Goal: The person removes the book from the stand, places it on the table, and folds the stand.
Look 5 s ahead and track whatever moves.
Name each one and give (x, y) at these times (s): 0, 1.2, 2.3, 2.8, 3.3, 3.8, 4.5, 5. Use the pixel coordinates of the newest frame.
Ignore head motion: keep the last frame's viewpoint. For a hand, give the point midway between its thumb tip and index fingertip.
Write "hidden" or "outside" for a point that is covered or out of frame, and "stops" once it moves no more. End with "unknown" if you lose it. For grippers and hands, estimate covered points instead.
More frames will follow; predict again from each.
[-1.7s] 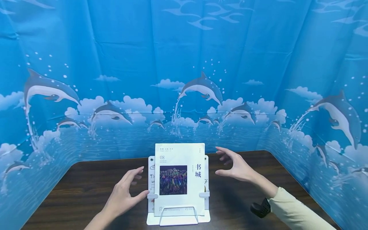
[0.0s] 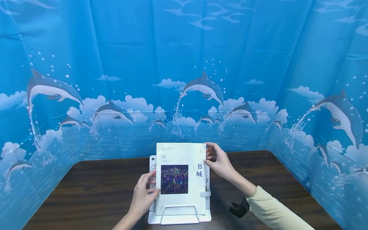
white book with dark cover picture: (181, 179) (181, 180) (179, 175) (178, 168) (178, 160) (181, 152) (197, 155) (212, 163)
left hand: (153, 180) (153, 180) (152, 176) (152, 169) (151, 162) (152, 156) (168, 158) (184, 165)
right hand: (200, 152) (200, 163) (198, 159) (198, 152) (198, 144) (202, 136) (217, 138) (231, 144)

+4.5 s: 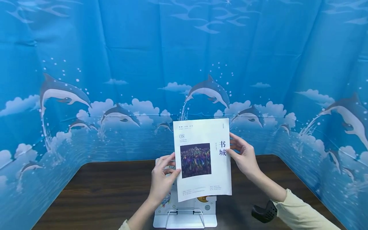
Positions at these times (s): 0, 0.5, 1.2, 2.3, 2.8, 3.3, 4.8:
white book with dark cover picture: (203, 158) (218, 166) (237, 180) (256, 193) (256, 199) (255, 202) (255, 206)
left hand: (174, 161) (189, 168) (208, 181) (229, 197) (232, 202) (233, 208) (234, 214)
right hand: (223, 141) (237, 148) (253, 159) (271, 176) (269, 181) (267, 185) (265, 193)

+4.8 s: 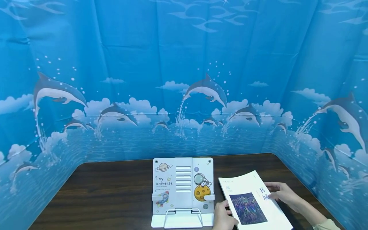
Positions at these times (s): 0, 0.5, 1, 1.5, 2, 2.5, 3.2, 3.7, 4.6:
left hand: (232, 213) (231, 215) (231, 215) (229, 212) (233, 210) (236, 208) (178, 181) (144, 175) (145, 181)
right hand: (263, 191) (261, 193) (261, 194) (262, 194) (260, 188) (253, 182) (236, 178) (220, 175) (208, 178)

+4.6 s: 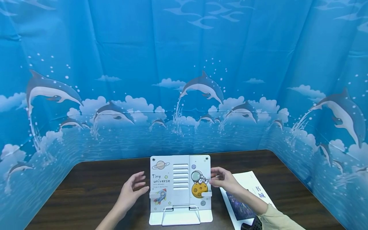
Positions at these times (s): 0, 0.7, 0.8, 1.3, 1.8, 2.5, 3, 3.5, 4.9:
left hand: (143, 179) (147, 180) (147, 180) (147, 182) (144, 186) (145, 196) (147, 202) (145, 195) (144, 173)
right hand: (205, 176) (206, 177) (206, 177) (205, 176) (203, 173) (199, 168) (199, 168) (200, 169) (188, 214)

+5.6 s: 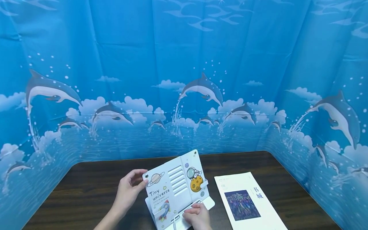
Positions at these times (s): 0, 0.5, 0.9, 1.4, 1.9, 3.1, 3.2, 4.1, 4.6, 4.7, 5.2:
left hand: (143, 175) (143, 175) (143, 177) (142, 181) (144, 187) (154, 197) (155, 198) (161, 200) stops
right hand: (183, 211) (183, 210) (182, 210) (183, 209) (184, 208) (188, 203) (188, 202) (189, 199) stops

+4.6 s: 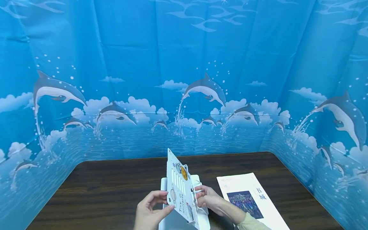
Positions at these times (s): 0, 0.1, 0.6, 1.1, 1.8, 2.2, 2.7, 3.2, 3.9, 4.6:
white book stand with space cartoons: (181, 194) (181, 194) (181, 194) (181, 194) (181, 194) (181, 194) (181, 194) (181, 194) (185, 193) (190, 193)
left hand: (166, 199) (166, 199) (166, 200) (162, 199) (162, 205) (166, 208) stops
right hand: (191, 197) (191, 198) (191, 198) (188, 184) (169, 195) (168, 196) (167, 196) (168, 196) (178, 192) (190, 189)

